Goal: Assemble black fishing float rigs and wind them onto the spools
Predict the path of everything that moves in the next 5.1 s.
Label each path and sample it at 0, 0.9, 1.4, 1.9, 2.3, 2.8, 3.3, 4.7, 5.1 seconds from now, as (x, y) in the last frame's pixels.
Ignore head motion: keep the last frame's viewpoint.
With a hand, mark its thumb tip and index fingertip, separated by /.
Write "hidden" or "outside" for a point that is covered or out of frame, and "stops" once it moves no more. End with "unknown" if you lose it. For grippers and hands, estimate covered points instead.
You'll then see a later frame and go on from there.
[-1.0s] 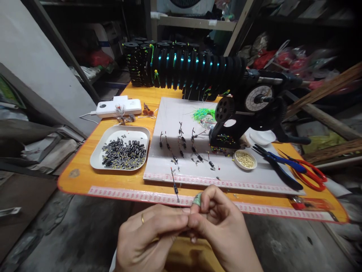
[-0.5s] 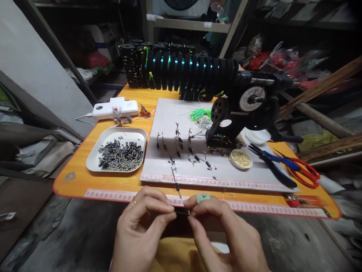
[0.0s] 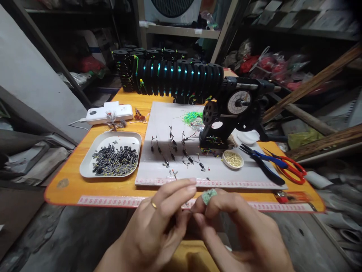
black float rig on fishing line: (175, 178) (159, 179) hidden hidden hidden hidden hidden (161, 177) (151, 175)
left hand: (181, 215)/(193, 192) (170, 201)/(175, 211) (167, 197)/(176, 201) (165, 188)/(171, 191) (171, 187)/(176, 191) (166, 187)/(167, 189) (168, 195)/(168, 202) (160, 187)/(160, 191) (159, 189)/(158, 196)
right hand: (207, 217)/(209, 226) (202, 219)/(188, 211) (197, 198)/(198, 220) (189, 196)/(180, 198) (184, 196)/(178, 200) (176, 191)/(169, 188) (173, 209)/(169, 218) (172, 191)/(163, 187) (177, 189)/(174, 192)

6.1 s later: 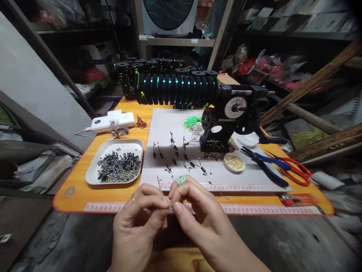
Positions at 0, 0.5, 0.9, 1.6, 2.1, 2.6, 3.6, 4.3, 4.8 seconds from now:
black float rig on fishing line: (159, 187) (162, 188) (164, 189) (173, 183) (178, 172) (165, 167) (166, 174) stops
left hand: (168, 207)/(168, 209) (169, 210)/(171, 210) (169, 206)/(169, 205) (163, 199)/(173, 193) (167, 185)/(171, 187) (143, 181)/(146, 184) stops
right hand: (175, 205)/(173, 214) (176, 205)/(177, 214) (181, 207)/(171, 206) (185, 199)/(182, 201) (186, 188)/(184, 190) (160, 184)/(158, 185) (169, 186)/(166, 185) (174, 187)/(170, 186) (173, 190)/(170, 187)

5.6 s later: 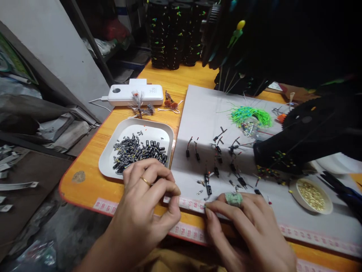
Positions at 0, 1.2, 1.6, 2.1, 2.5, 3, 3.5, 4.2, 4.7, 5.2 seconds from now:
black float rig on fishing line: (208, 189) (212, 190) (212, 191) (209, 190) (206, 210) outside outside (236, 248) outside (226, 255)
left hand: (172, 193)/(176, 199) (194, 211)/(204, 217) (168, 195)/(178, 200) (167, 192)/(172, 199) (168, 234)/(184, 250) unknown
right hand: (212, 211)/(211, 210) (215, 212)/(211, 211) (216, 212)/(212, 213) (212, 213)/(211, 211) (232, 241)/(231, 245) unknown

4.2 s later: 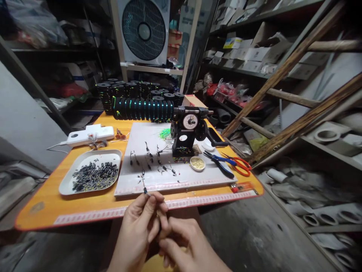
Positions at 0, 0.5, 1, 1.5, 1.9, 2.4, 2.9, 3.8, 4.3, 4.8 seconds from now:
black float rig on fishing line: (145, 191) (143, 196) (140, 195) (137, 181) (139, 181) (138, 181) (139, 181) (132, 197) hidden hidden
red-handled scissors: (239, 165) (239, 165) (239, 165) (239, 165) (239, 165) (239, 165) (239, 165) (239, 165) (239, 165) (257, 161)
left hand: (158, 196)/(161, 199) (156, 201)/(161, 197) (153, 207)/(156, 195) (128, 195)/(132, 193) (119, 189)/(122, 188) (118, 188)/(121, 189) (117, 188)/(119, 190) unknown
right hand: (161, 243)/(161, 253) (162, 224)/(157, 217) (157, 210)/(151, 217) (150, 191)/(147, 193) (148, 189)/(144, 190) (147, 190)/(144, 191) (145, 192)/(144, 191) (151, 218)/(146, 227) (201, 191)/(197, 194) (249, 168)/(250, 155)

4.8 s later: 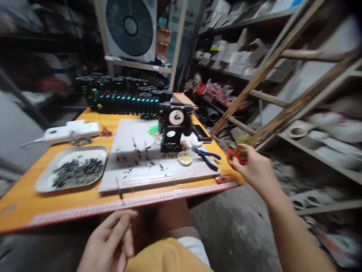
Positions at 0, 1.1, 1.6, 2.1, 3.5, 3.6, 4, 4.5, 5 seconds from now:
black float rig on fishing line: hidden (116, 201) (112, 200) (110, 202) (96, 212) (97, 214) (83, 195) (94, 202) (85, 240)
red-handled scissors: (238, 154) (145, 259) (240, 170) (222, 157) (213, 159) stops
right hand: (229, 161)/(231, 149) (117, 271)/outside (233, 165)/(233, 160) (220, 152)/(216, 151) (92, 182)/(88, 200) (92, 181)/(89, 199) (76, 188)/(75, 204) (93, 154)/(96, 171) (89, 152)/(111, 164)

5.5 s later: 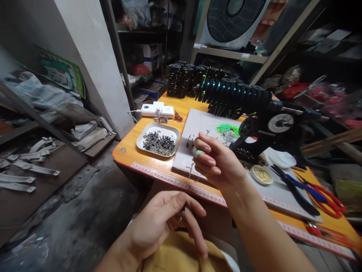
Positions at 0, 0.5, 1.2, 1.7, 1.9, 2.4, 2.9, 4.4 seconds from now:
black float rig on fishing line: (183, 209) (182, 211) (192, 171) (187, 179) (185, 178) (186, 187) (184, 191) (176, 207)
left hand: (186, 190)/(205, 215) (186, 195)/(206, 222) (193, 164)/(199, 177) (189, 173)/(194, 193) (187, 176)/(193, 196) (184, 187)/(194, 205) (180, 193)/(193, 213) (171, 208)/(171, 214)
right hand: (198, 133)/(207, 150) (198, 134)/(207, 152) (199, 133)/(198, 151) (197, 135)/(205, 152) (195, 134)/(204, 151) (201, 131)/(207, 151) (202, 132)/(208, 150) (180, 195)/(177, 199)

